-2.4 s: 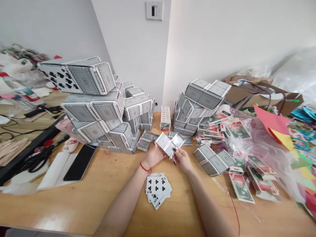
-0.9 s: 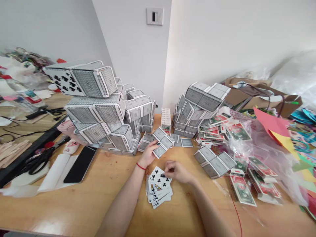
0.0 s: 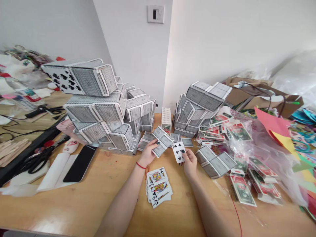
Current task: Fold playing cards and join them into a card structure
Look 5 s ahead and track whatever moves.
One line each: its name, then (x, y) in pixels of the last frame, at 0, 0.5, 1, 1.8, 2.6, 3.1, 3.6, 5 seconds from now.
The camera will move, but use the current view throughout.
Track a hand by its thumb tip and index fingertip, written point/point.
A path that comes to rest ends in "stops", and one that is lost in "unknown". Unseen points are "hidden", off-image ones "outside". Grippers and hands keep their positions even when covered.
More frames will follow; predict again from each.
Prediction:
folded gray card assembly: (161, 141) (162, 141) (162, 141) (162, 143) (164, 147) (155, 159) (157, 161) (158, 160)
six of clubs card: (179, 152) (178, 152) (175, 153) (175, 156) (178, 157) (167, 162) (167, 164) (168, 161)
left hand: (159, 145)/(161, 139) (159, 145)/(161, 139) (161, 147)/(163, 140) (164, 148)/(165, 149) (160, 146)/(167, 143) (157, 145)/(154, 139) (160, 147)/(156, 144) (160, 146)/(156, 143)
right hand: (182, 152)/(181, 152) (182, 151)/(180, 152) (178, 152)/(175, 152) (178, 154)/(175, 155) (177, 156)/(174, 154) (167, 163)/(165, 164) stops

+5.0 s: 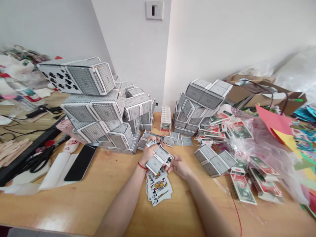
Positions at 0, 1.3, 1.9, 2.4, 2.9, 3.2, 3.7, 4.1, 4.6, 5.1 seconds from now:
folded gray card assembly: (158, 159) (162, 145) (161, 147) (171, 144) (171, 146) (170, 148) (172, 145) stops
left hand: (160, 145)/(156, 142) (155, 147)/(159, 133) (156, 144)/(157, 136) (163, 147)/(159, 138) (168, 153)/(165, 148) (167, 154)/(166, 149) (167, 151)/(164, 141) (166, 151)/(166, 147) stops
right hand: (167, 160)/(165, 162) (175, 156)/(171, 153) (168, 157)/(167, 157) (181, 150)/(178, 148) (178, 151)/(177, 150) (177, 152)/(175, 151) (180, 149)/(180, 145) (178, 151)/(178, 147) stops

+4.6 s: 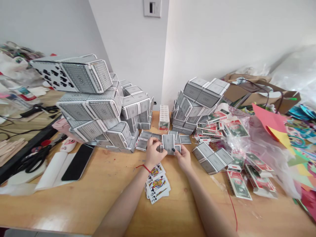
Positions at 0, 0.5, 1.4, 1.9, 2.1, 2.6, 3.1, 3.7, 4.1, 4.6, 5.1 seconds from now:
left hand: (163, 150)/(163, 147) (163, 150)/(165, 147) (162, 147)/(163, 145) (162, 152)/(163, 143) (162, 152)/(163, 144) (162, 152)/(164, 145) (163, 153)/(161, 140) (167, 150)/(163, 143) stops
right hand: (174, 150)/(174, 146) (175, 149)/(175, 146) (176, 149)/(176, 145) (177, 148)/(178, 145) (177, 148)/(177, 145) (176, 148)/(176, 145) (175, 149)/(176, 145) (174, 149)/(175, 147) (175, 148)/(175, 146) (177, 148)/(176, 149) (177, 149)/(177, 153)

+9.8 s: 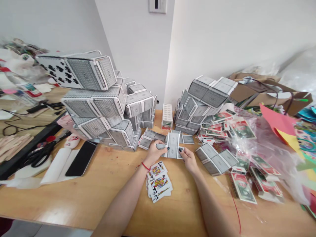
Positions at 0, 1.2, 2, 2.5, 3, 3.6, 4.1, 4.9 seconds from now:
left hand: (167, 150)/(164, 146) (166, 146)/(166, 144) (169, 149)/(167, 146) (164, 150)/(169, 141) (169, 148)/(166, 141) (167, 146)/(165, 140) (169, 148)/(167, 143) (171, 148)/(168, 144)
right hand: (180, 150)/(179, 154) (180, 150)/(180, 155) (181, 148)/(180, 154) (182, 148)/(181, 141) (179, 148)/(178, 148) (180, 150)/(176, 150) (177, 151)/(175, 150) (179, 144)/(177, 147)

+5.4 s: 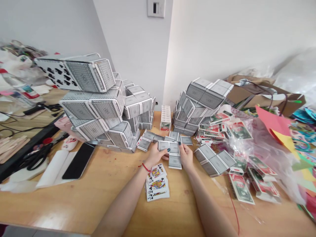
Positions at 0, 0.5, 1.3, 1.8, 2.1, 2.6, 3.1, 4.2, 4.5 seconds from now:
folded gray card assembly: (171, 152) (169, 146) (164, 139) (161, 137) (161, 137) (160, 136) (159, 136) (162, 143) (157, 152)
king of clubs card: (156, 173) (157, 173) (178, 163) (185, 150) (183, 151) (178, 150) (177, 150) (182, 152) (178, 155)
left hand: (170, 150)/(167, 146) (164, 146)/(163, 142) (158, 143)/(154, 139) (156, 142)/(150, 138) (155, 141)/(149, 138) (155, 141)/(149, 138) (155, 141)/(148, 138) (153, 144)/(152, 138) (157, 150)/(159, 142)
right hand: (180, 145)/(177, 148) (160, 176)/(158, 164) (179, 162)/(179, 164) (186, 152)/(185, 153) (184, 152)/(182, 153) (179, 151)/(177, 154) (178, 151)/(176, 152) (181, 152)/(182, 155) (178, 153)/(179, 155)

